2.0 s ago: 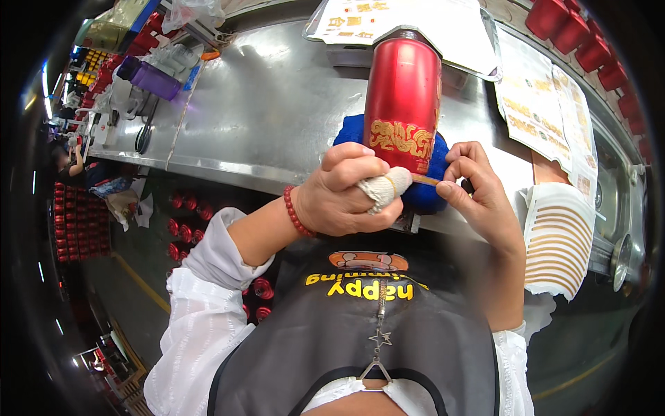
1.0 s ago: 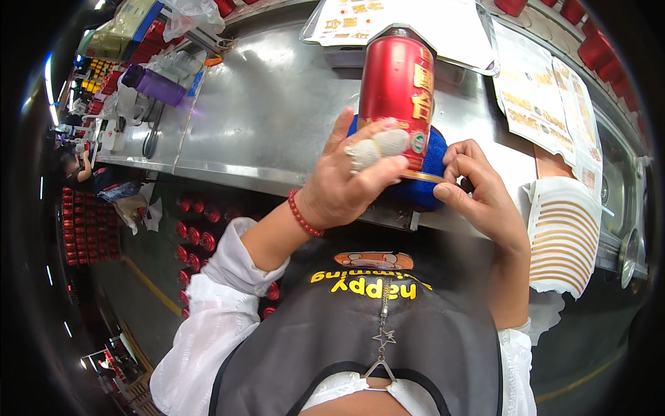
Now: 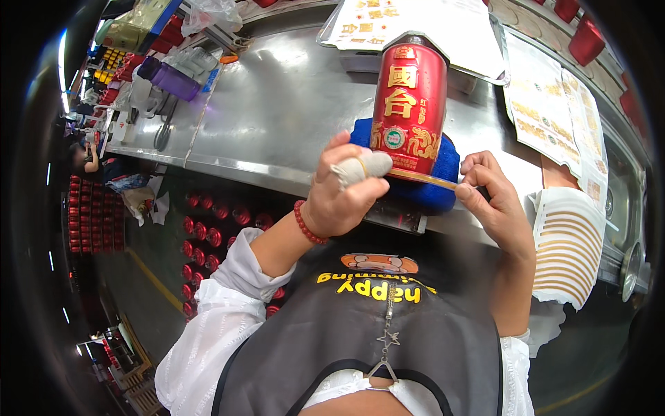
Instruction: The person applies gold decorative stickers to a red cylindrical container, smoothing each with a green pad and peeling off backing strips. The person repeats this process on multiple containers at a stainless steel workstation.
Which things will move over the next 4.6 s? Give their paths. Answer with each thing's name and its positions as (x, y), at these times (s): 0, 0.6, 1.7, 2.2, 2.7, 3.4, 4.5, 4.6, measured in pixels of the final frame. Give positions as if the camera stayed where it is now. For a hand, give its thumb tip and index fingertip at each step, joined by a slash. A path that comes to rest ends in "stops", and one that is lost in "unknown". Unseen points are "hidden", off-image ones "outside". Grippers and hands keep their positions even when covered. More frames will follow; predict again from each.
green smoothing pad: hidden (475, 193) (422, 161) (453, 178) (478, 193) hidden (468, 193) (470, 193)
left hand: (381, 188)/(385, 184) (390, 178)/(394, 166) (377, 187)/(385, 182) (388, 182)/(401, 150) (386, 196)/(402, 197) (388, 190)/(403, 193) (380, 172)/(374, 132) (378, 171)/(373, 135)
right hand: (454, 192)/(465, 195) (448, 191)/(460, 193) (436, 175)/(433, 160) (459, 181)/(443, 158) (450, 198)/(461, 193) (470, 193)/(474, 190) (432, 198)/(452, 193) (436, 195)/(453, 192)

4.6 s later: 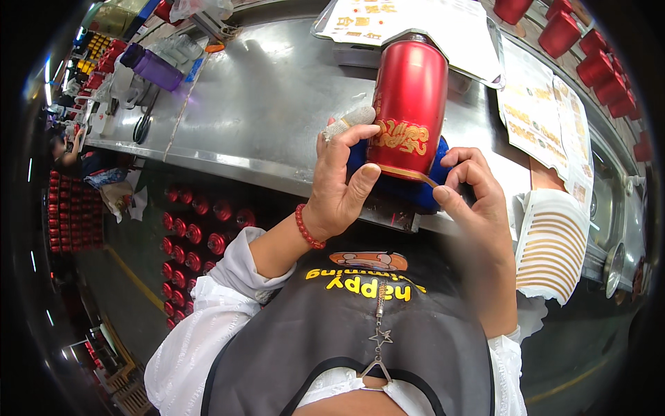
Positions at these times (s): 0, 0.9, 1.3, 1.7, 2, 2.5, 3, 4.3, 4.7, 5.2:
thin gold decal strip: (407, 173) (432, 181) (412, 175) (422, 179) (431, 180) (420, 177) (402, 172) (398, 171) (408, 175) (408, 175)
left hand: (377, 168)/(371, 131) (395, 197)/(417, 196) (379, 180)/(388, 164) (383, 190)/(397, 192) (407, 177)/(425, 164) (385, 192)/(402, 193) (402, 179)/(399, 124) (386, 177)/(366, 110) (407, 168)/(368, 102) (402, 168)/(369, 102)
right hand: (433, 194)/(449, 192) (445, 181)/(449, 193) (440, 186)/(450, 193) (441, 187)/(449, 194) (440, 186)/(449, 192) (436, 183)/(446, 188) (431, 182)/(441, 189) (437, 191)/(443, 166) (427, 208)/(416, 177) (427, 209)/(416, 177)

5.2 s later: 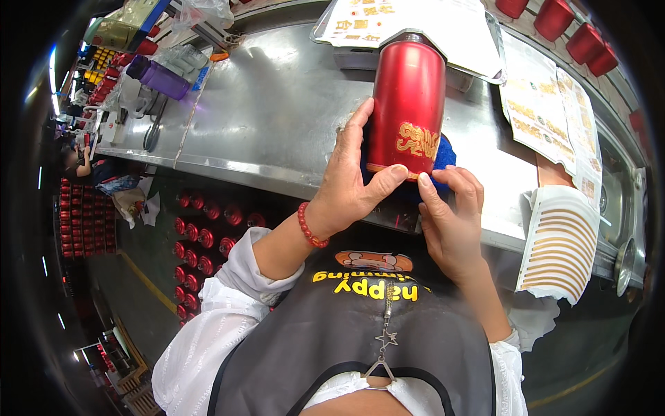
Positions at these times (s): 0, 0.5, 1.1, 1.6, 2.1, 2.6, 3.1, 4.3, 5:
red cylindrical bottle: (407, 106) (407, 107) (409, 106) (408, 106) (408, 106) (409, 105) (406, 106) (403, 107) (385, 118)
thin gold decal strip: (410, 176) (410, 176) (412, 175) (378, 167) (405, 174) (379, 168) hidden (392, 171) (372, 188)
green smoothing pad: hidden hidden (447, 201) (436, 204) (438, 203) (437, 205) (445, 201) (505, 189) hidden
left hand: (403, 169)/(369, 105) (404, 169)/(369, 105) (405, 164)/(369, 104) (408, 167)/(368, 105) (404, 169)/(366, 107) (405, 166)/(365, 106) (400, 198)/(424, 184) (351, 178)/(367, 158) (340, 183)/(336, 150)
right hand: (431, 210)/(417, 178) (430, 210)/(417, 178) (454, 185)/(448, 159) (443, 185)/(433, 166) (446, 186)/(437, 166) (444, 185)/(436, 167) (455, 184)/(445, 168) (514, 179)/(516, 158) (597, 167)/(600, 173)

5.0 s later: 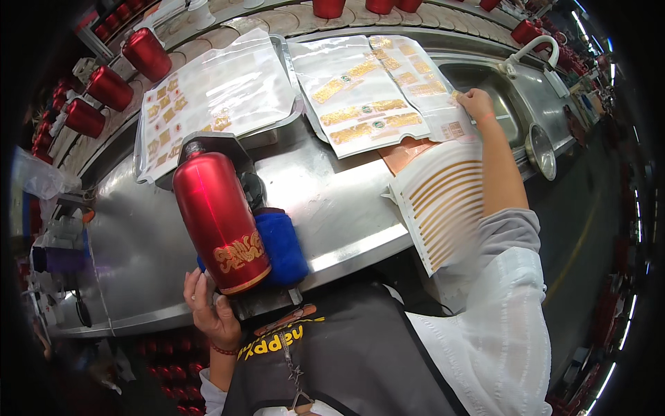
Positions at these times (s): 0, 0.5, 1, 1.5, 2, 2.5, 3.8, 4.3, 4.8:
red cylindrical bottle: (220, 220) (225, 220) (221, 218) (212, 226) (221, 219) (222, 218) (206, 229) (218, 221) (209, 227)
green smoothing pad: hidden hidden hidden hidden hidden hidden (254, 229) (215, 238) (248, 218)
gold lettered label decal: (457, 98) (384, 61) (265, 147) (227, 215) (226, 205) (224, 206) (210, 220) (196, 211) (215, 211)
left hand: (222, 297)/(200, 275) (253, 277)/(200, 242) (267, 270)/(191, 229) (223, 273)/(188, 236) (217, 208)/(184, 178) (219, 205)/(185, 177) (213, 248)/(205, 192) (259, 294)/(222, 257) (206, 250)/(207, 194)
right hand: (455, 94)/(461, 97) (386, 65)/(392, 64) (272, 137)/(285, 135) (221, 199)/(236, 190) (221, 178)/(224, 172) (237, 220)/(219, 187) (257, 236)/(247, 225) (209, 223)/(196, 217) (251, 224)/(236, 210)

